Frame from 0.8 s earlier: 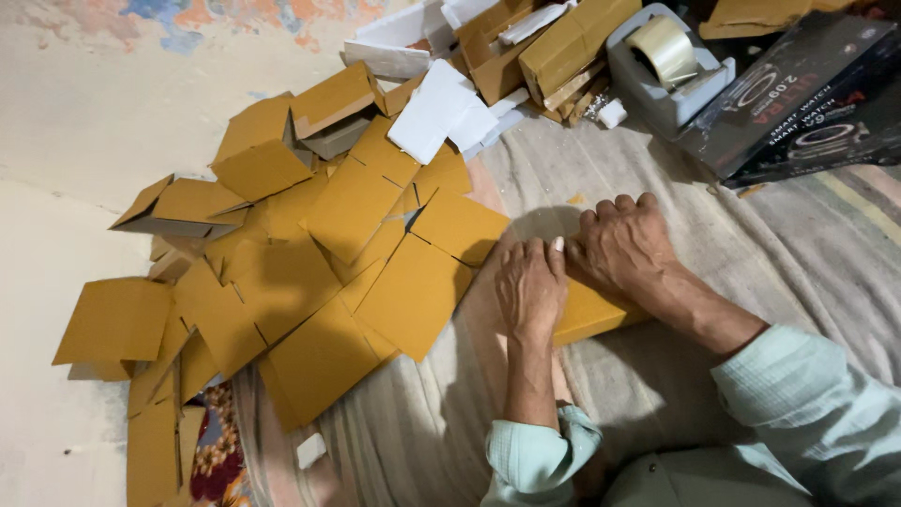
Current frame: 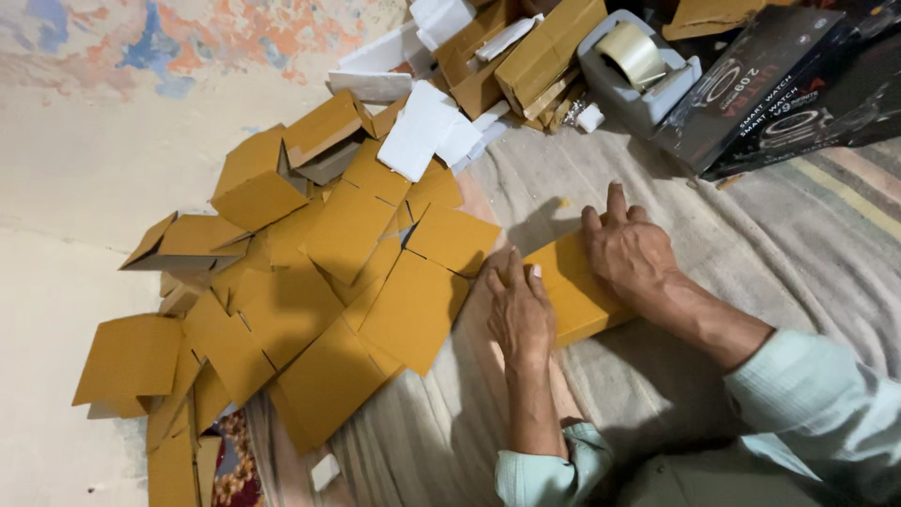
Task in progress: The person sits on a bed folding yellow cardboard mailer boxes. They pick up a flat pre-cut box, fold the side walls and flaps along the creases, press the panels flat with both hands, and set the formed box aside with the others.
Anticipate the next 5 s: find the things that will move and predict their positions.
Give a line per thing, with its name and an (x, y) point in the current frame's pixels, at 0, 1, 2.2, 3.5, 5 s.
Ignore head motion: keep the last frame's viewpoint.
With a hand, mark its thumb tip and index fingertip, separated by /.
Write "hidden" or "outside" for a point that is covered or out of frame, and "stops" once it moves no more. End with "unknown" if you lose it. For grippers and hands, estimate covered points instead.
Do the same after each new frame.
right hand: (590, 250)/(591, 207) (579, 250)/(598, 225) (577, 259)/(595, 226) stops

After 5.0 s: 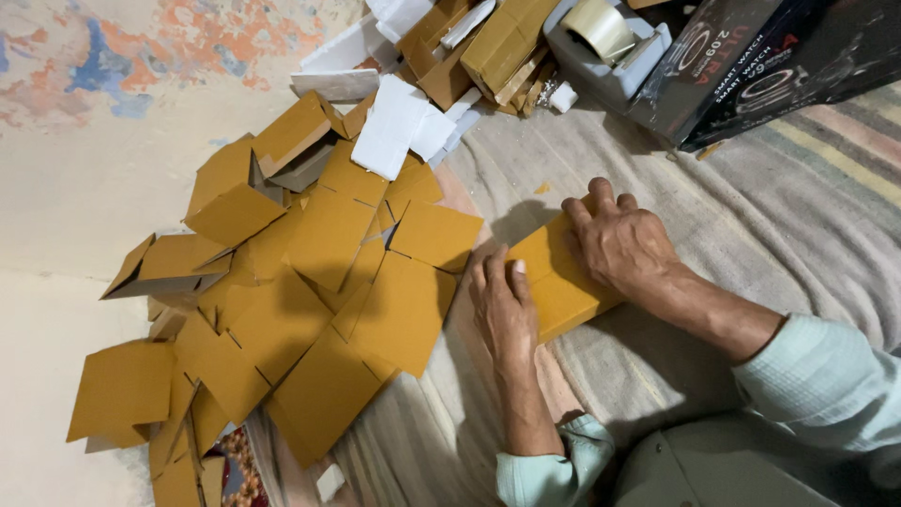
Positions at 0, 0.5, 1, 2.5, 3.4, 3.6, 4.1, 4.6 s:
yellow cardboard mailer box: (560, 273) (557, 273) (555, 268) (562, 274) (568, 305) (561, 301) (542, 263) (540, 261)
left hand: (520, 264)/(503, 246) (516, 264)/(499, 249) (545, 286)/(499, 262) (494, 299)/(494, 280) (521, 362)/(518, 322) (515, 321)/(494, 299) (516, 271)/(460, 250) (502, 271)/(488, 246)
right hand: (570, 240)/(577, 203) (556, 268)/(572, 205) (566, 267)/(577, 207) (593, 246)/(618, 204) (650, 329)/(602, 271) (612, 290)/(612, 253) (567, 230)/(567, 178) (553, 245)/(553, 203)

